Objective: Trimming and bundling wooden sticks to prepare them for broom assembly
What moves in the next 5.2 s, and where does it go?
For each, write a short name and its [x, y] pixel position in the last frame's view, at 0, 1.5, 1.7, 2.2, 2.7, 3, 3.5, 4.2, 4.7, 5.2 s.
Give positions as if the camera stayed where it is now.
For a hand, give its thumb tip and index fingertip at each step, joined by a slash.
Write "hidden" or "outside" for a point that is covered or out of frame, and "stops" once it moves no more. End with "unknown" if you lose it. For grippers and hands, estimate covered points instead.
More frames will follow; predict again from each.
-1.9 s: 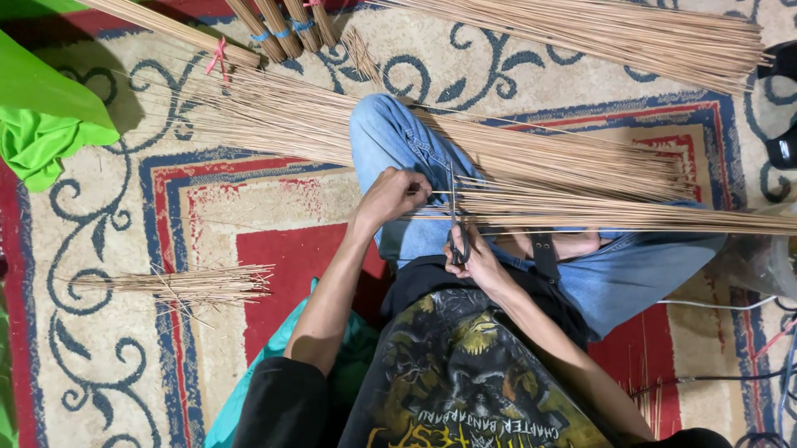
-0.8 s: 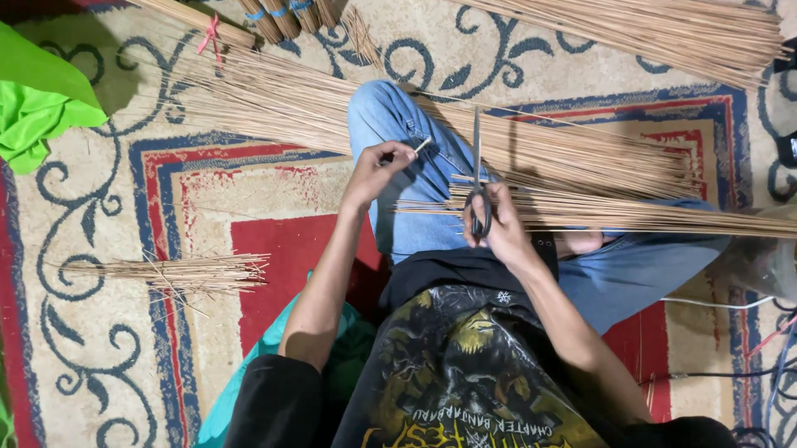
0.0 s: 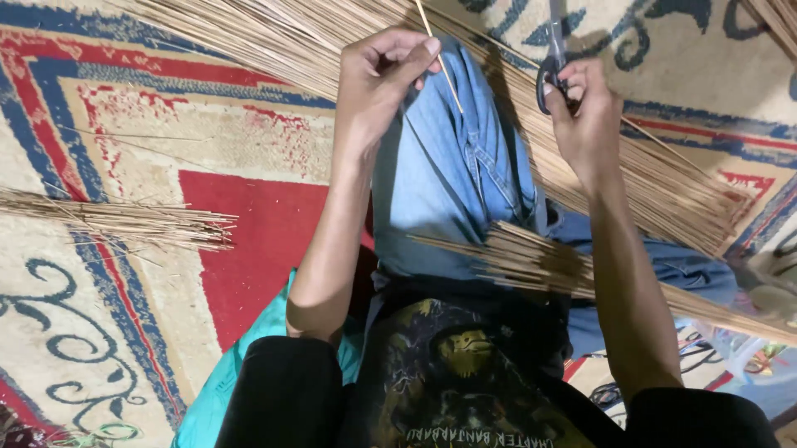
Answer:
black-handled scissors: [557, 52] outside stops
long stick bundle with pink tie: [679, 301] [679, 301] [679, 301] [679, 301] [679, 301] [679, 301] [649, 288] [677, 290] [674, 300] [674, 303]
left hand: [436, 45]/[439, 49] outside outside outside outside [479, 92]/[485, 51] [501, 252]/[512, 229] [466, 282]/[466, 273] [468, 290]/[466, 285] [466, 278]/[461, 266]
right hand: [547, 85]/[560, 77] outside outside outside [482, 6]/outside [524, 125]/[514, 106] [510, 327]/[535, 249] [530, 270]/[536, 248] [528, 301]/[540, 266] [520, 322]/[533, 265]

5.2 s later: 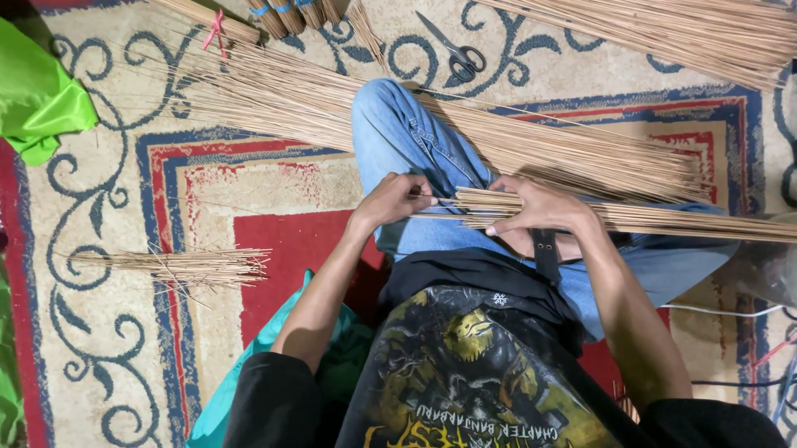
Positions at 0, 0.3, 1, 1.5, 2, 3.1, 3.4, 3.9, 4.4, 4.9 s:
long stick bundle with pink tie: [660, 219] [657, 220] [652, 220] [650, 220] [646, 219] [643, 219] stops
left hand: [435, 207]/[429, 202] [435, 201]/[433, 201] [441, 206]/[440, 205] [438, 201]/[436, 201] [437, 207]/[438, 202] [448, 203]/[438, 205] [446, 208]/[439, 204] stops
right hand: [493, 236]/[491, 193] [492, 198]/[491, 190] [493, 218]/[492, 190] [491, 217]/[487, 183] [478, 214]/[473, 209] [485, 226]/[485, 211] [487, 216]/[483, 210] [484, 212]/[479, 200] [475, 210]/[467, 201] [474, 209]/[470, 205]

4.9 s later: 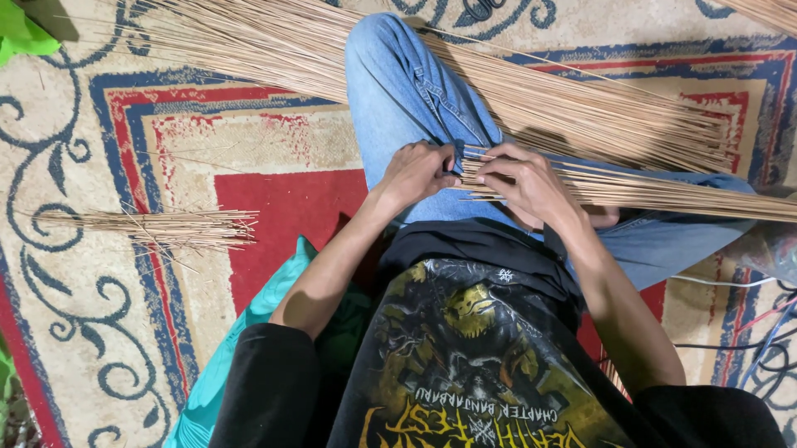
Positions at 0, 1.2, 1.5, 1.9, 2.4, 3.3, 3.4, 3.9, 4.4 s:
black-handled scissors: [477, 5] [477, 5] [477, 5] [477, 5] [477, 5] outside outside [466, 32] [530, 116]
left hand: [452, 184]/[445, 171] [365, 2]/[366, 2] outside outside [384, 17]/outside outside outside outside [452, 159]/[453, 147]
right hand: [484, 182]/[479, 177] [443, 26]/[441, 27] outside outside [421, 26]/[416, 17] [499, 22]/[498, 12] [492, 5]/outside [481, 32]/[482, 16] [543, 133]/[540, 126]

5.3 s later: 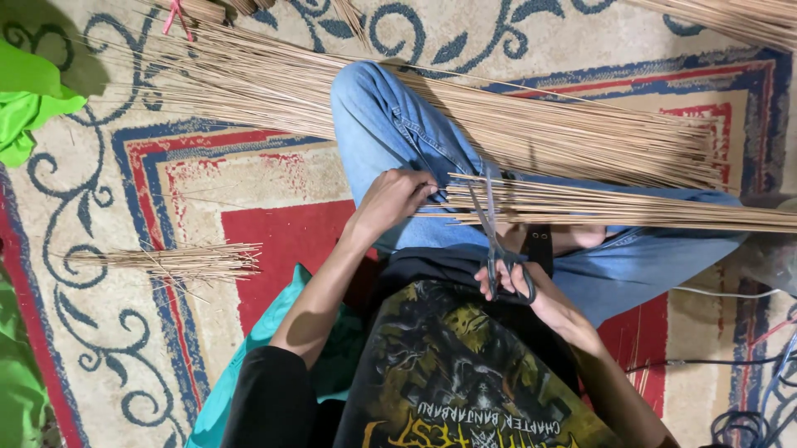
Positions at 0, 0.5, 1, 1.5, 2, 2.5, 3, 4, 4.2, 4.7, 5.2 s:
black-handled scissors: [493, 243] [458, 233] [453, 217] [455, 227] [476, 117] [431, 39] [429, 22] [514, 150] [502, 176] [493, 219] [479, 261]
short cut stick piece: hidden hidden hidden [432, 184] [397, 136] [346, 28] outside hidden hidden hidden hidden
left hand: [436, 190]/[432, 192] [436, 192]/[430, 195] [438, 194]/[429, 197] [428, 189]/[425, 192] [397, 127]/[401, 131] [339, 13]/[342, 15] outside [437, 209]/[436, 204] [436, 207]/[433, 201] [435, 196]/[435, 194] [433, 192]/[432, 191]
right hand: [510, 263]/[478, 283] [466, 242]/[447, 270] [455, 228]/[441, 253] [448, 240]/[446, 259] [455, 139]/[453, 138] [431, 52]/[440, 40] [430, 30]/[437, 13] [513, 165]/[511, 161] [499, 203]/[499, 196] [498, 237]/[493, 239] [491, 282]/[483, 296]

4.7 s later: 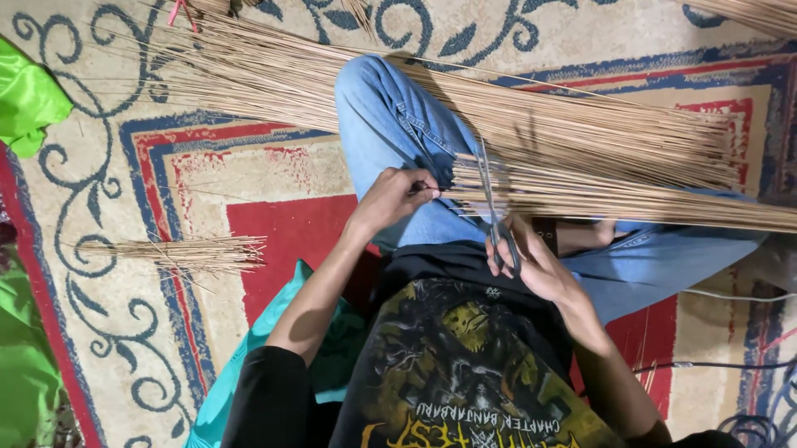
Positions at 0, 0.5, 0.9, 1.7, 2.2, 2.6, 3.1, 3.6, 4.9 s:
black-handled scissors: [494, 221] [477, 265] [462, 252] [454, 232] [452, 234] [456, 236] [455, 234] [451, 236] [450, 12]
short cut stick piece: hidden hidden hidden hidden hidden hidden [434, 194] [429, 199] [354, 54]
left hand: [436, 197]/[436, 196] [434, 193]/[433, 192] [434, 198]/[433, 196] [435, 199]/[430, 199] [436, 195]/[431, 198] [434, 198]/[431, 202] [433, 194]/[434, 197] [428, 198]/[428, 201] [348, 33]/[348, 33]
right hand: [498, 241]/[493, 243] [490, 287]/[482, 301] [470, 269]/[462, 280] [456, 248]/[451, 257] [448, 255]/[459, 257] [452, 256]/[466, 256] [452, 250]/[463, 250] [448, 248]/[459, 253] [444, 37]/[455, 22]

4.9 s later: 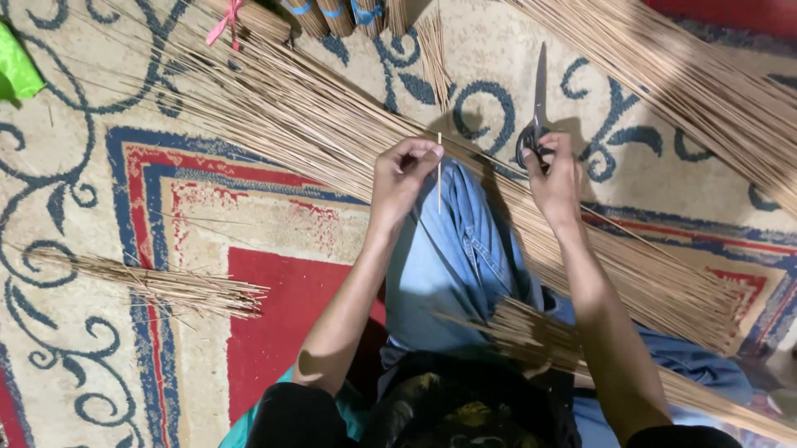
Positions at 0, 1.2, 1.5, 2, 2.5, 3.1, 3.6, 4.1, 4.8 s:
long stick bundle with pink tie: [666, 387] [666, 387] [682, 388] [665, 362] [651, 345] [582, 305] [505, 300] [457, 291] [400, 261]
left hand: [440, 149]/[438, 145] [495, 174]/[499, 165] [580, 322]/[577, 293] [533, 332]/[531, 317] [547, 328]/[536, 320] [488, 311]/[484, 303] [542, 385]/[539, 369] [551, 395]/[543, 386] [541, 368]/[536, 357]
right hand: [526, 152]/[543, 141] [528, 234]/[547, 208] [545, 359]/[566, 291] [590, 354]/[592, 348] [609, 351]/[609, 344] [632, 376]/[649, 366] [616, 380]/[621, 371] [636, 409]/[662, 396] [641, 388]/[650, 406]

